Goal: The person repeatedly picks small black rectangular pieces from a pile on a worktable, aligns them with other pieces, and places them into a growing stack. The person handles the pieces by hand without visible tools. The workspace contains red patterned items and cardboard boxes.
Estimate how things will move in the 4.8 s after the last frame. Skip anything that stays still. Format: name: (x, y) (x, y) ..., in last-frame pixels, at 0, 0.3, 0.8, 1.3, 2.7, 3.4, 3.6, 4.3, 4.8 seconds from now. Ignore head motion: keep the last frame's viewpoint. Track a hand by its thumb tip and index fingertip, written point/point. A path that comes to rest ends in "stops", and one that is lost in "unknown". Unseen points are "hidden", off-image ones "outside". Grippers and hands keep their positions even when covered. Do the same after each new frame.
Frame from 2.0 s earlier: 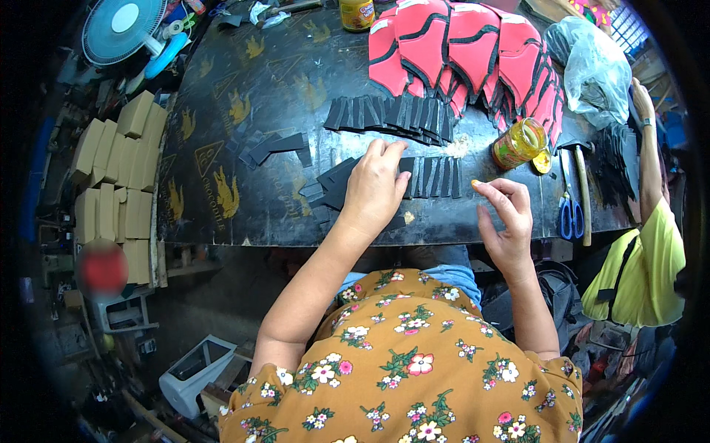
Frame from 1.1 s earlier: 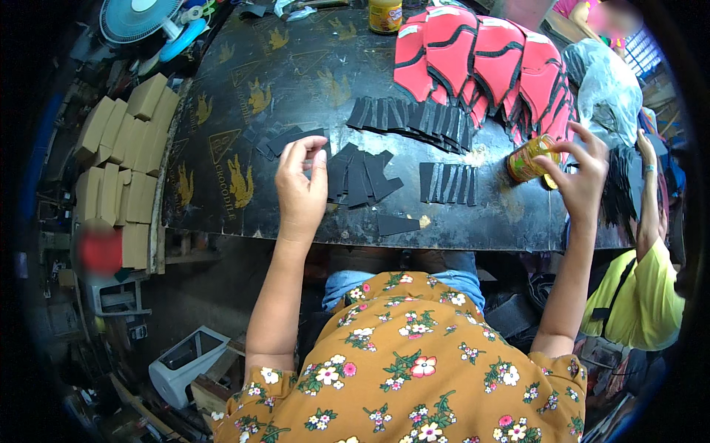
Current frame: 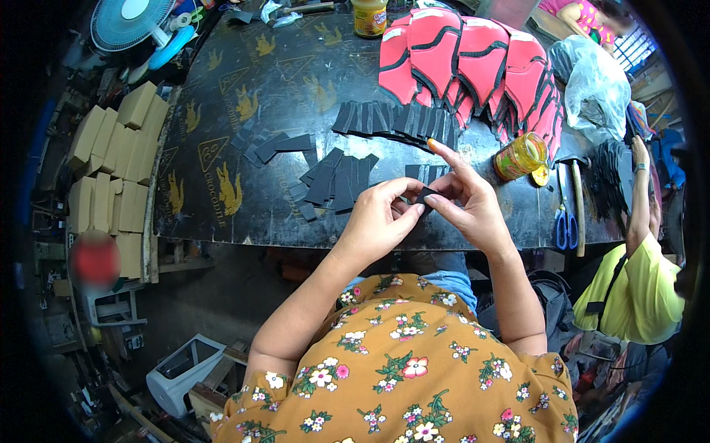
small black rectangular piece: (424, 199) (419, 190) (413, 187) (408, 176) (403, 172) stops
small black rectangular piece: (387, 228) (387, 228) (387, 228) (387, 228) (384, 191) (427, 194) (429, 195) (433, 193) (383, 153)
left hand: (418, 208)/(421, 187) (415, 192)/(415, 171) (410, 185)/(410, 168) (402, 170)/(402, 155) (387, 194)/(385, 179) (422, 200)/(427, 186) (422, 197)/(428, 181) (428, 197)/(431, 183) (383, 156)/(380, 137)
right hand: (433, 198)/(439, 144) (453, 188)/(440, 167) (447, 216)/(426, 199) (469, 213)/(462, 191) (541, 176)/(554, 164) (466, 202)/(461, 171) (458, 199)/(444, 175) (465, 204)/(445, 178) (476, 216)/(473, 195)

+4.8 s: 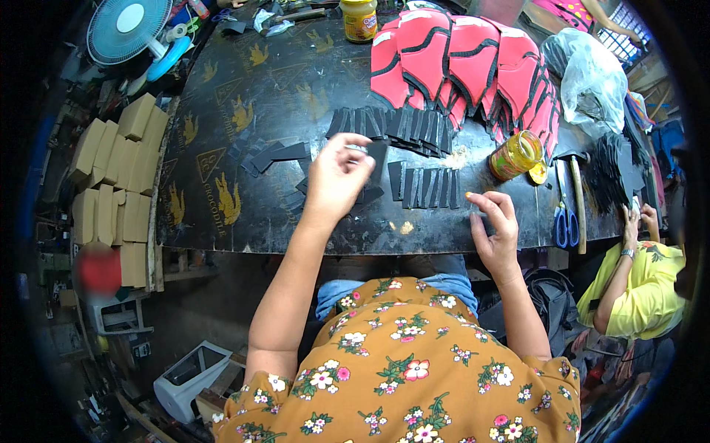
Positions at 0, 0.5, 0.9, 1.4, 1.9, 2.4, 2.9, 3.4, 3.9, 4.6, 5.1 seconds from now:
small black rectangular piece: (376, 158) (383, 173) (383, 173) (383, 173) (383, 173) (383, 173) (383, 173) (383, 173) hidden hidden hidden
small black rectangular piece: hidden hidden hidden hidden hidden (390, 209) (400, 207) (385, 190) (375, 178) stops
left hand: (376, 162)/(373, 143) (372, 169)/(370, 151) (348, 204)/(342, 189) (267, 177)/(268, 168) (293, 197)/(286, 189) (390, 208)/(387, 191) (390, 197)/(399, 188) (373, 181)/(377, 170) (365, 163)/(364, 150) (296, 163)/(296, 156) (275, 181)/(275, 175)
right hand: (473, 218)/(469, 197) (470, 215)/(472, 190) (475, 215)/(477, 189) (516, 168)/(531, 144) (547, 181)/(553, 163) (411, 216)/(420, 156) (425, 205)/(406, 182) (437, 236)/(415, 223) (453, 216)/(450, 191) (452, 217)/(448, 191) (446, 217)/(445, 192)

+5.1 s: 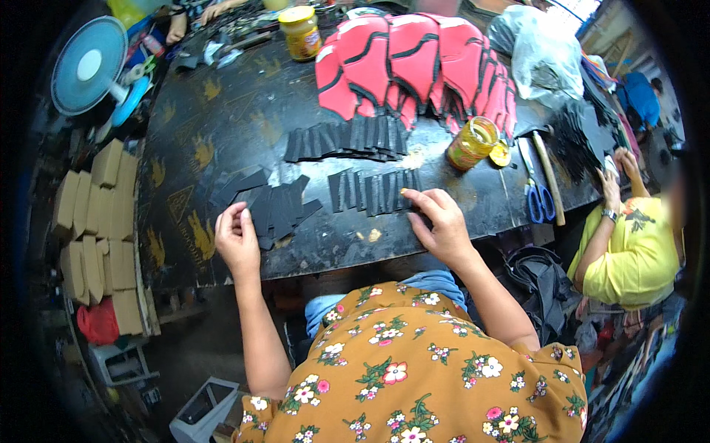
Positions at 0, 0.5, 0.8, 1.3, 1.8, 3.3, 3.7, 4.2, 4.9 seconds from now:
small black rectangular piece: hidden hidden (257, 218) (241, 216) (335, 200) (308, 191) (298, 193) (321, 190) (321, 190)
left hand: (244, 211)/(244, 205) (263, 216)/(250, 210) (270, 233)/(251, 226) (254, 221)/(245, 216) (341, 201)/(336, 185) (312, 184)/(309, 167) (305, 183)/(301, 169) (260, 185)/(252, 172) (303, 201)/(297, 186)
right hand: (414, 217)/(407, 193) (419, 213)/(411, 189) (462, 182)/(477, 156) (480, 144)/(494, 129) (462, 201)/(457, 182) (403, 240)/(391, 227) (403, 240)/(393, 222) (415, 235)/(408, 210) (476, 157)/(488, 134)

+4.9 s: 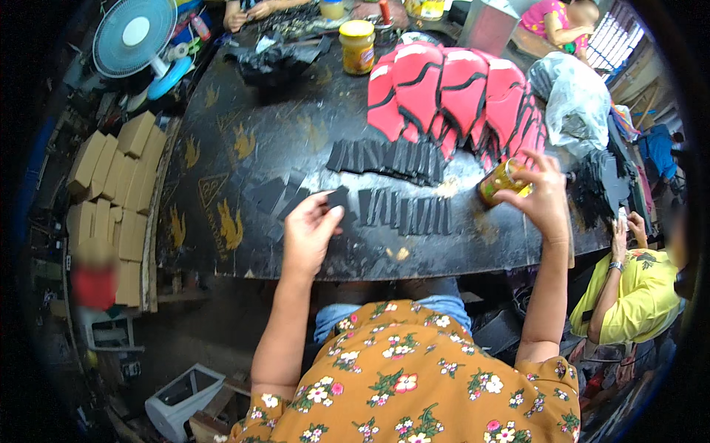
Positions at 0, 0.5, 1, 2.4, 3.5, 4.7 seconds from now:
small black rectangular piece: (338, 204) (400, 223) (401, 224) (367, 205) (367, 205) hidden
small black rectangular piece: hidden hidden hidden (320, 195) (355, 205) hidden
left hand: (339, 210)/(335, 194) (392, 221)/(396, 207) (394, 220)/(399, 207) (316, 191)/(314, 184) (314, 201)/(306, 187) (372, 206)/(366, 179)
right hand: (505, 195)/(518, 175) (475, 242)/(466, 228) (432, 249)/(410, 232) (445, 245)/(444, 220) (499, 217)/(506, 195) (494, 222)/(491, 206)

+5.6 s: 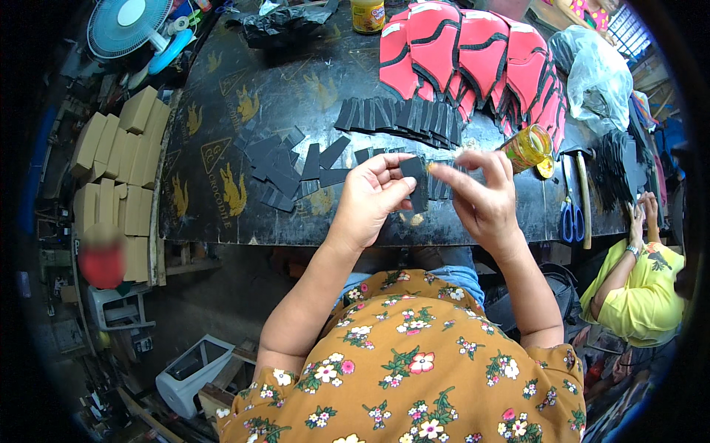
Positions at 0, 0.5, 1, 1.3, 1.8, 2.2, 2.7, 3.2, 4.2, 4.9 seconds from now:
small black rectangular piece: (415, 182) (399, 169) (359, 164) (353, 164) stops
small black rectangular piece: (334, 176) (334, 176) (334, 176) (334, 176) (334, 176) (334, 176) (329, 188) (342, 189) (415, 208) (431, 207)
left hand: (412, 180)/(411, 157) (393, 167)/(392, 145) (356, 161)/(354, 145) (333, 165)/(329, 153) (318, 190)/(318, 171) (314, 179)/(320, 172) (312, 183)/(311, 171) (345, 197)/(326, 185) (412, 212)/(414, 198) (423, 200)/(429, 188)
right hand: (457, 192)/(433, 171) (448, 229)/(430, 218) (472, 210)/(470, 187) (473, 210)/(473, 187) (517, 178)/(538, 155) (522, 165)/(536, 141) (551, 179)/(561, 159) (431, 227)/(440, 178) (427, 224)/(444, 173) (455, 206)/(435, 185)

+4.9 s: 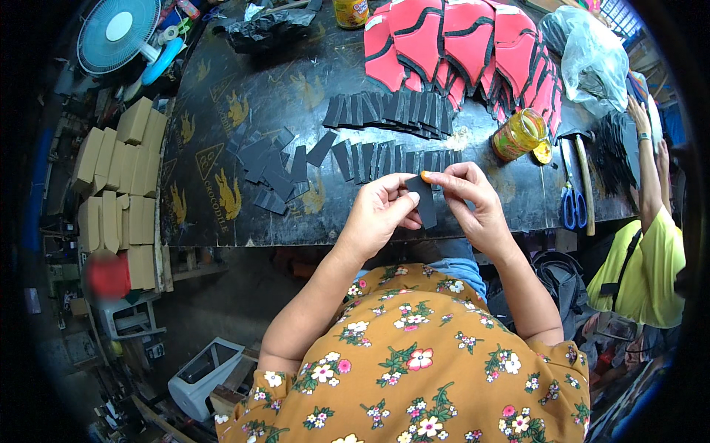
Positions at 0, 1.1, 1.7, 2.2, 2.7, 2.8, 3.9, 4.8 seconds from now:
small black rectangular piece: (423, 199) (461, 165) stops
small black rectangular piece: (322, 147) (322, 147) (316, 141) (402, 173) (435, 180) (435, 181) (342, 160) (342, 160)
left hand: (415, 193)/(422, 180) (399, 142)/(395, 127) (303, 150)/(301, 145) (391, 165)/(395, 149) (431, 177)/(432, 153) (431, 177)/(432, 153) (291, 159)/(277, 157) (277, 178)/(269, 178)
right hand: (448, 198)/(426, 177) (504, 196)/(510, 174) (515, 151)/(529, 128) (532, 181)/(536, 165) (464, 185)/(444, 160) (466, 193)/(445, 169) (511, 190)/(512, 167) (514, 147)/(526, 124)

